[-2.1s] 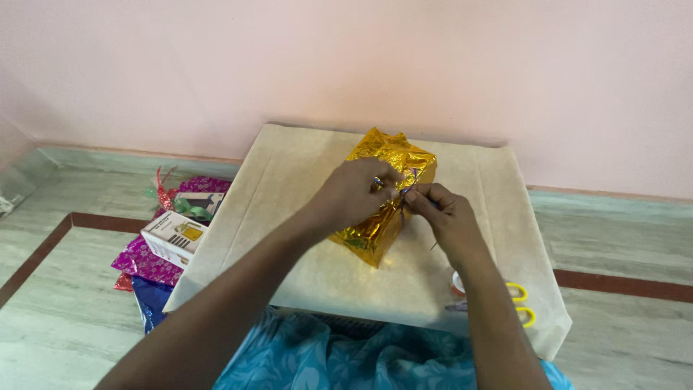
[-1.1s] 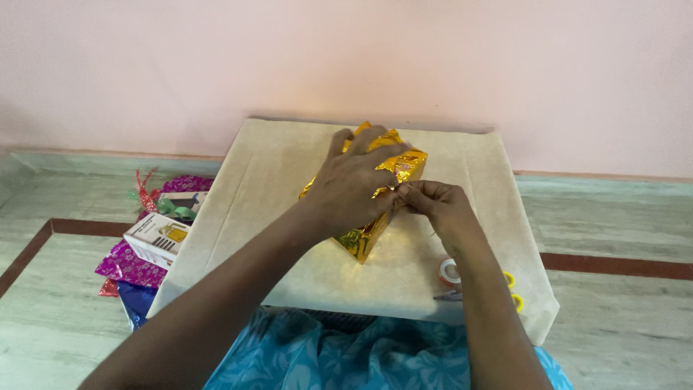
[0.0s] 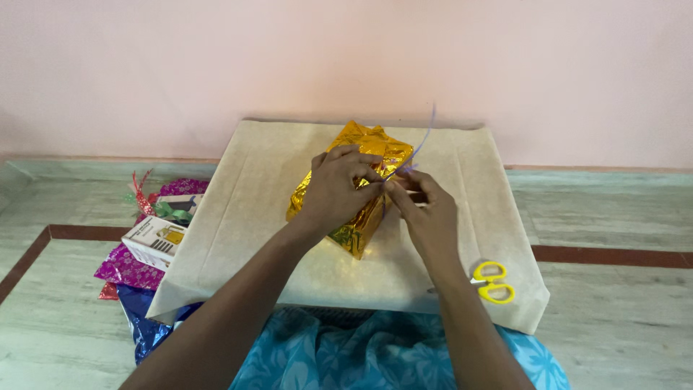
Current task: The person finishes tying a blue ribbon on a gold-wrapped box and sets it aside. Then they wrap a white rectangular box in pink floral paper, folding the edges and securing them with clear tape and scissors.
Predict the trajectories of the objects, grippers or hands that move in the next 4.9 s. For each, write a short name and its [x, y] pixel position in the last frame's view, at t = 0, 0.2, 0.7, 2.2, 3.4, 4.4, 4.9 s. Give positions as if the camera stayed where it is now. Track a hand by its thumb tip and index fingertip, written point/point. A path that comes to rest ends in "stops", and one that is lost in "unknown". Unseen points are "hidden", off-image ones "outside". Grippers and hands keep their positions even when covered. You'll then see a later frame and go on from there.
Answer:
gold-wrapped gift box: [353, 188] [354, 188] [355, 187] [381, 222] stops
blue ribbon with bow: [392, 177] [387, 184] [376, 169] [405, 178] [415, 178] [412, 183] [415, 184]
left hand: [384, 189]/[377, 185] [382, 184]/[377, 183] [380, 175]/[372, 171] [399, 178]/[400, 173] [409, 190]/[401, 183] [408, 181]/[406, 174] [408, 185]/[401, 190]
right hand: [392, 188]/[397, 175] [395, 182]/[389, 186] [393, 193]/[393, 200] [412, 173]/[404, 183] [423, 190]/[423, 194] [422, 180]/[410, 182] [421, 180]/[413, 186]

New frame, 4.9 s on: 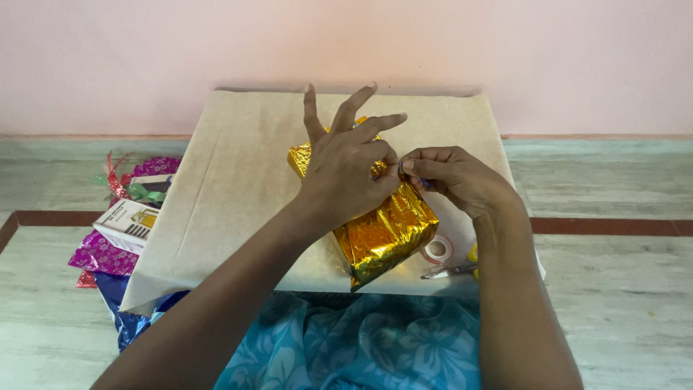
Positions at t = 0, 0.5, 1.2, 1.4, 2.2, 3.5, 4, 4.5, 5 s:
gold-wrapped gift box: [366, 206] [367, 206] [365, 207] [364, 207] [366, 197] [267, 153] [246, 160] [237, 120] [214, 112]
blue ribbon with bow: [402, 169] [402, 168] [397, 172] [400, 173] [364, 129] [292, 134] [275, 133] [251, 80] [221, 71]
left hand: [394, 170]/[386, 177] [396, 172]/[391, 176] [381, 175]/[370, 177] [383, 175]/[369, 176] [321, 226]/[302, 146] [253, 199]/[268, 202] [122, 121]/[158, 119] [185, 139]/[195, 132] [203, 150]/[166, 134]
right hand: [408, 164]/[399, 170] [411, 162]/[400, 167] [416, 170]/[409, 178] [419, 171]/[411, 177] [410, 186]/[396, 144] [336, 141]/[322, 135] [355, 159]/[366, 150] [290, 97]/[289, 92] [240, 89]/[242, 80]

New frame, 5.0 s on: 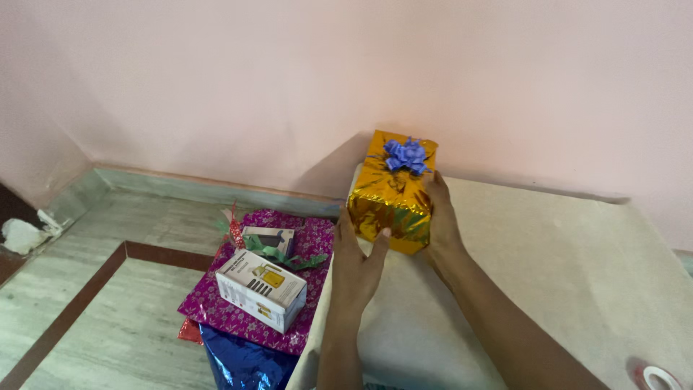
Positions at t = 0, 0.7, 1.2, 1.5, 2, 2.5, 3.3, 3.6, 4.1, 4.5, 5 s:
white rectangular box: [261, 289] [261, 289] [261, 289] [261, 289] [257, 287] [275, 278] [270, 280] [273, 277] [260, 279] [245, 262] [267, 211]
blue foil wrapping paper: [247, 363] [247, 363] [247, 363] [247, 363] [247, 363] [247, 363] outside outside stops
left hand: [384, 230]/[339, 206] [364, 218]/[333, 203] [346, 215]/[339, 198] [324, 218]/[316, 199] [187, 313]/[207, 302] [231, 309]/[249, 306] [248, 306]/[241, 302] [232, 330]/[190, 340] [166, 357]/[146, 362] [242, 321]/[241, 334] [223, 337]/[232, 330]
right hand: [430, 177]/[418, 165] [458, 172]/[426, 167] [479, 170]/[457, 162] [434, 183]/[426, 159] [251, 287]/[259, 260] [279, 293]/[287, 239] [276, 301]/[285, 239] [283, 298]/[289, 237] [277, 298]/[280, 252] [251, 276]/[258, 248] [260, 230]/[279, 204]

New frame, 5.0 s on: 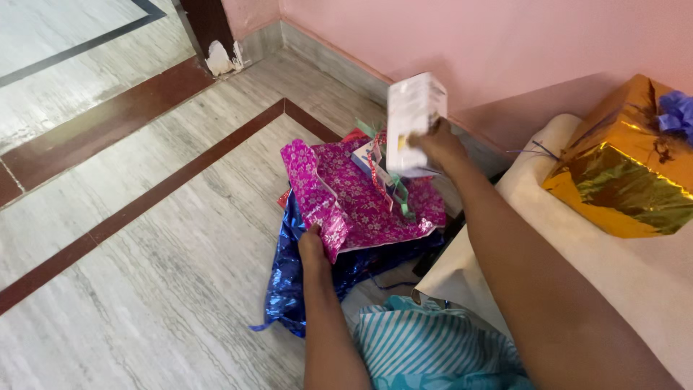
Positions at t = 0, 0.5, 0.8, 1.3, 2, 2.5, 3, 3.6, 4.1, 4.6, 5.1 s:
white rectangular box: [416, 125] [396, 177] [415, 172] stops
pink floral wrapping paper: [357, 200] [319, 196] [307, 187] [366, 180] [578, 140] outside outside outside [682, 321] [671, 305] [671, 305]
blue foil wrapping paper: [303, 271] [303, 271] [303, 271] [315, 268] [318, 269] [337, 265] stops
left hand: [315, 222]/[323, 220] [281, 214]/[299, 195] [304, 209]/[312, 187] [353, 216]/[336, 193] [343, 225]/[323, 208] [430, 185]/[425, 173] outside outside outside [571, 174]/[567, 156] [388, 185]/[396, 184]
right hand: [405, 140]/[428, 121] [394, 203]/[415, 155] [356, 184]/[351, 164] [362, 193]/[353, 172] [505, 135]/[496, 92] outside outside outside outside outside [443, 214]/[432, 188]

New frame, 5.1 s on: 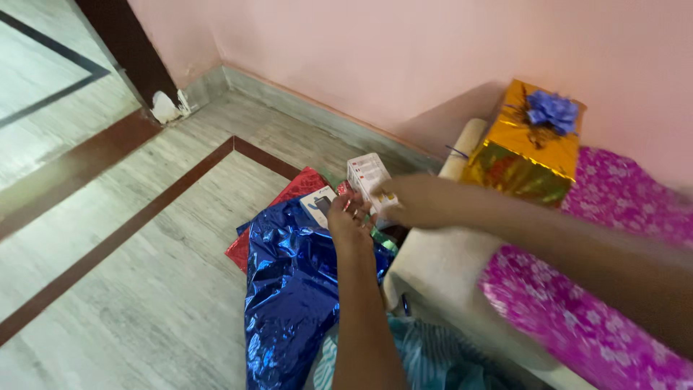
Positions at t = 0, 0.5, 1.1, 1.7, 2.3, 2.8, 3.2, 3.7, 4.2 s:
white rectangular box: [371, 182] [378, 176] [407, 56] outside outside stops
pink floral wrapping paper: [606, 271] [606, 271] [606, 271] [572, 260] [600, 249] [607, 268] [606, 263] [591, 266] [551, 211]
left hand: [342, 196]/[351, 195] [383, 202]/[376, 210] [378, 143]/[371, 130] outside/[650, 367] outside/[651, 361] outside outside outside [448, 204]/[455, 189]
right hand: [384, 216]/[374, 193] [369, 189]/[376, 159] [437, 114]/[484, 6] outside outside outside outside outside outside

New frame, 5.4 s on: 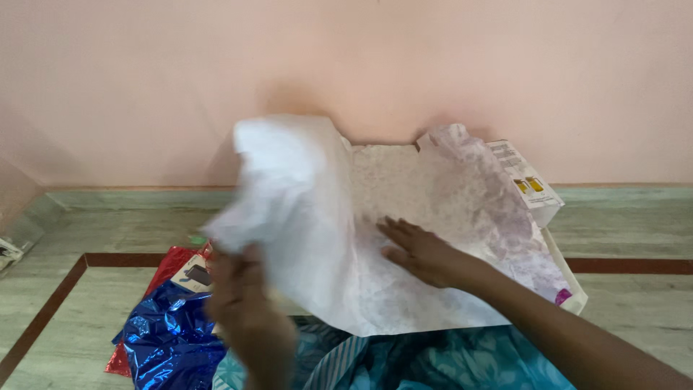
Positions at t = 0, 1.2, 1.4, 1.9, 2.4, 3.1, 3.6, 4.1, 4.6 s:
white rectangular box: [527, 184] [527, 184] [527, 184] [527, 184] [527, 184] [527, 184] [522, 190] [420, 238] [406, 261]
pink floral wrapping paper: [384, 227] [413, 272] [422, 268] [410, 250] [413, 248] [396, 272] [393, 278] [396, 295] [415, 248]
left hand: [257, 255]/[258, 233] [342, 366]/[355, 326] [338, 364]/[346, 326] [317, 354]/[316, 350] [285, 281]/[285, 263] [355, 383]/[372, 357] outside/[348, 374] outside/[370, 379] [388, 283]/[379, 257]
right hand: [381, 252]/[378, 222] [546, 371]/[511, 326] [555, 381]/[535, 361] [499, 270]/[491, 266] [461, 330]/[464, 328] [507, 235]/[555, 212] [538, 201]/[592, 168] [444, 278]/[454, 211] [445, 285]/[415, 239]

